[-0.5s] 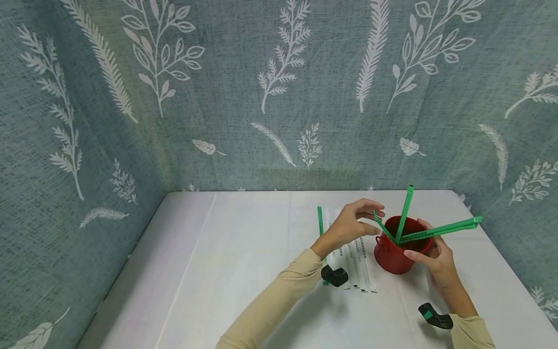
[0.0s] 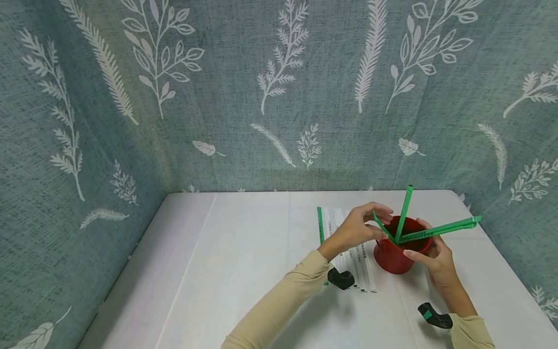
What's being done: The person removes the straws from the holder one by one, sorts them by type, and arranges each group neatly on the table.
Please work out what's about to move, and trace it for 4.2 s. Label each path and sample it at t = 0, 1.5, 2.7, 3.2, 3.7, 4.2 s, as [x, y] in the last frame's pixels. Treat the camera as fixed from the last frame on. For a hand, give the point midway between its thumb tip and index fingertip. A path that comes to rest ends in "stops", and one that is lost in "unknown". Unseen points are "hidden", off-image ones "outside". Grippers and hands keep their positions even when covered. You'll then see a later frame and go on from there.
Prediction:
green wrapped straw: [385, 229] [393, 219] [375, 199] [360, 205] [347, 207] [341, 213]
left hand: [381, 224] [386, 218] [359, 181] [342, 180] [331, 181] [326, 186]

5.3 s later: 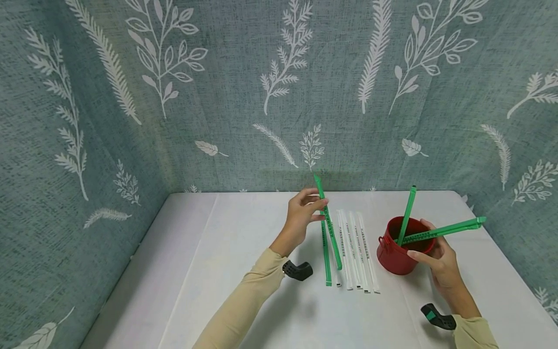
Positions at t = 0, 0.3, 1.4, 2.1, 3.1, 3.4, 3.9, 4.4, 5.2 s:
green wrapped straw: [329, 222] [324, 225] [321, 234] [326, 240] [322, 247] stops
left hand: [317, 195] [315, 198] [312, 211] [311, 219] [310, 217] [322, 212] [346, 206] [366, 200] [400, 204]

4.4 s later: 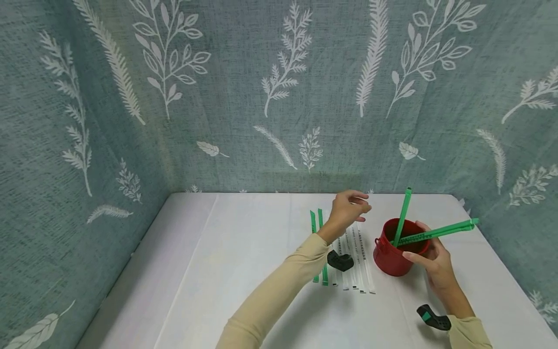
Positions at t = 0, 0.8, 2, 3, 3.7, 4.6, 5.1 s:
green wrapped straw: [403, 216] [403, 216] [400, 207] [391, 201] [372, 205] [337, 224] [322, 232]
left hand: [363, 201] [396, 206] [395, 197] [379, 180] [355, 176] [327, 194] [313, 201]

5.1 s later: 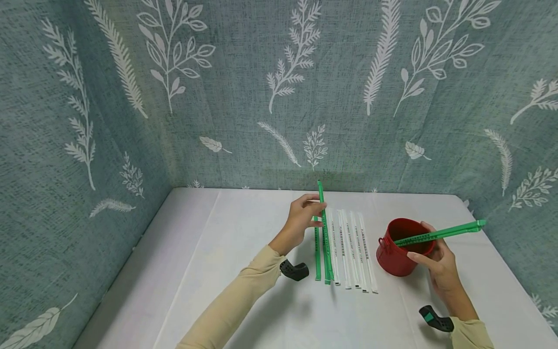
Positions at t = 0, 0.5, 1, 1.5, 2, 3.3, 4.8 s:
green wrapped straw: [325, 231] [315, 235] [311, 235] [308, 238] [303, 240] stops
left hand: [317, 200] [308, 204] [304, 206] [301, 209] [297, 211] [294, 216] [311, 209]

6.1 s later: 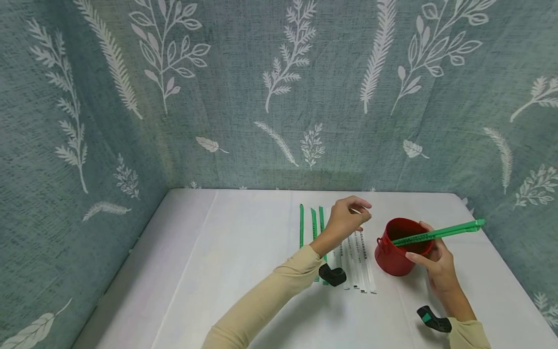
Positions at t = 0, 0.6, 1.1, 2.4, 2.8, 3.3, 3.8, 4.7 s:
green wrapped straw: [439, 231] [439, 231] [439, 231] [439, 232] [431, 222] [424, 211] [415, 201] [389, 189]
left hand: [363, 211] [398, 212] [433, 226] [426, 234] [422, 222] [416, 211] [410, 196] [381, 177]

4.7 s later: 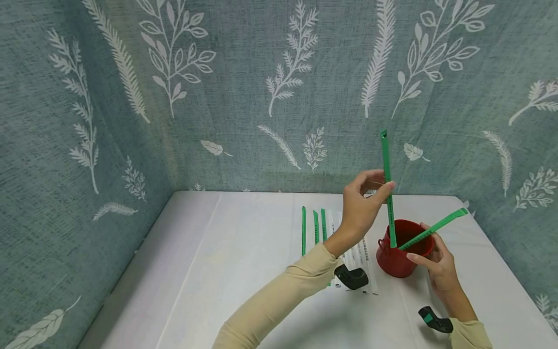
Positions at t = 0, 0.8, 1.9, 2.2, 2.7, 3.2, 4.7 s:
green wrapped straw: [389, 190] [363, 200] [336, 217] [326, 223] [313, 228] [303, 232] [292, 240]
left hand: [381, 179] [355, 183] [328, 197] [319, 201] [306, 208] [297, 211] [287, 221]

